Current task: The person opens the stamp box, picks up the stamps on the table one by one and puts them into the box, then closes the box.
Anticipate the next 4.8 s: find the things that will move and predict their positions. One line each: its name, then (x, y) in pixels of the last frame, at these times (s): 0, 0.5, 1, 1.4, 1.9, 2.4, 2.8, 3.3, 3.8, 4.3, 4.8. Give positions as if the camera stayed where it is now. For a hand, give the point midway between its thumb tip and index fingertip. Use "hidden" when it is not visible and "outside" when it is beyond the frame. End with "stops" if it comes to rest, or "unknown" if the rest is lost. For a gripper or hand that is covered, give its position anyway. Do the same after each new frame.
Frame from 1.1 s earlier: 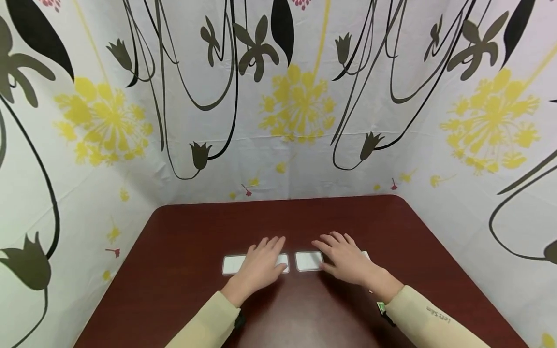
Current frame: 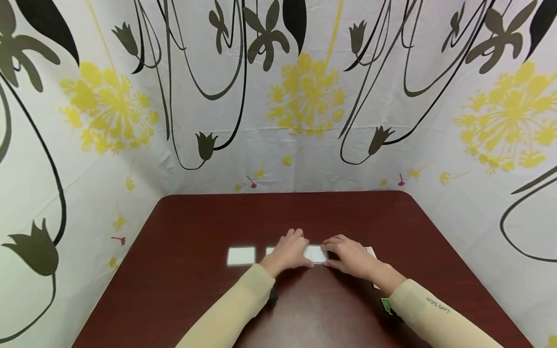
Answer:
clear plastic box lid: (315, 254) (315, 254) (315, 254) (316, 254) (316, 254) (316, 253) (316, 254) (316, 254) (317, 252) (314, 241) (311, 227)
left hand: (317, 255) (315, 258) (315, 260) (315, 260) (316, 259) (315, 258) (315, 259) (315, 258) (315, 257) (313, 245) (309, 226)
right hand: (328, 257) (327, 257) (328, 258) (328, 257) (328, 257) (329, 258) (329, 258) (326, 255) (326, 254) (325, 245) (323, 228)

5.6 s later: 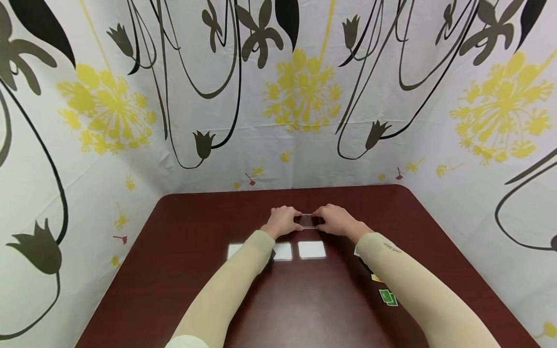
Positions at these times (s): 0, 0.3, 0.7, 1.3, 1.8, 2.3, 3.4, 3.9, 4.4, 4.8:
left hand: (308, 221) (308, 221) (307, 221) (307, 220) (305, 217) (296, 216) (273, 241) (272, 253) (279, 253) (280, 256)
right hand: (319, 222) (320, 222) (319, 221) (319, 221) (320, 220) (311, 220) (288, 246) (287, 256) stops

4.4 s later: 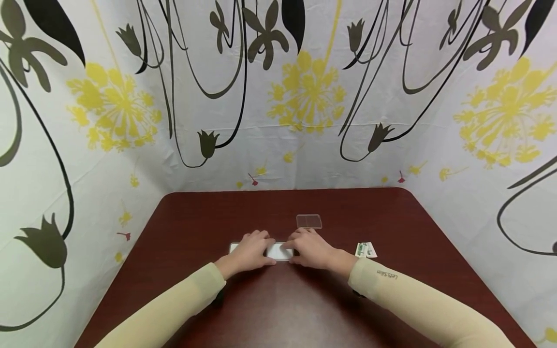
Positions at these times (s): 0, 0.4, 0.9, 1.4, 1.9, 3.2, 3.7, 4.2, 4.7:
clear plastic box lid: (279, 251) (280, 251) (280, 252) (280, 252) (279, 251) (280, 247) (280, 233) (279, 222) (278, 215)
left hand: (281, 253) (282, 255) (281, 256) (281, 255) (281, 255) (280, 248) (280, 238) (278, 223) (279, 216)
right hand: (290, 255) (291, 256) (291, 257) (291, 256) (291, 256) (290, 248) (289, 237) (288, 224) (289, 216)

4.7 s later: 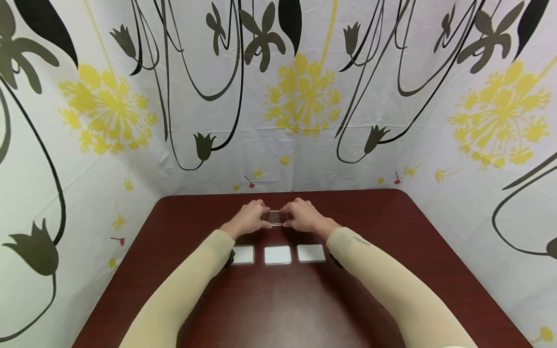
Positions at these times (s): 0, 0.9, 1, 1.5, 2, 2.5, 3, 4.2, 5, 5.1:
left hand: (276, 218) (278, 225) (278, 224) (277, 222) (274, 214) (268, 219) (250, 232) (243, 260) stops
right hand: (286, 219) (287, 225) (287, 225) (287, 224) (285, 222) (277, 224) (266, 237) (255, 262) stops

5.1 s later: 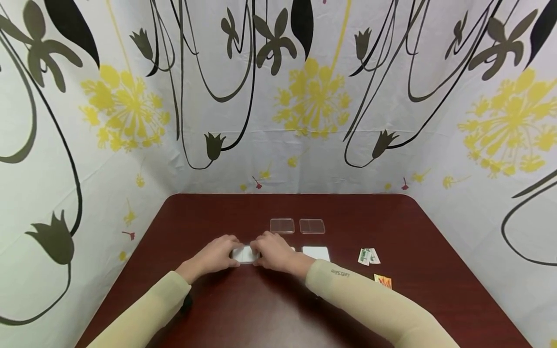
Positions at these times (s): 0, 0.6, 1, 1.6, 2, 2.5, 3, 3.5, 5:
clear plastic box lid: (245, 254) (246, 254) (246, 253) (246, 254) (246, 253) (247, 252) (246, 250) (246, 240) (248, 218)
left hand: (248, 256) (248, 256) (248, 255) (249, 256) (249, 256) (249, 256) (247, 254) (247, 243) (250, 219)
right hand: (259, 260) (262, 261) (262, 261) (261, 260) (255, 253) (257, 255) (257, 253) (255, 242) (258, 219)

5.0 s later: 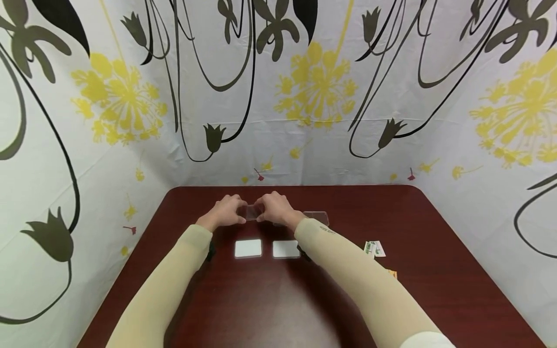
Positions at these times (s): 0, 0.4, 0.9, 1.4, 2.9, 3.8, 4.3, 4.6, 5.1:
left hand: (252, 213) (255, 220) (254, 219) (253, 219) (285, 232) (314, 246) (317, 248) stops
right hand: (260, 213) (263, 220) (264, 221) (264, 222) (305, 228) (350, 228) (374, 240) (374, 245) (375, 249)

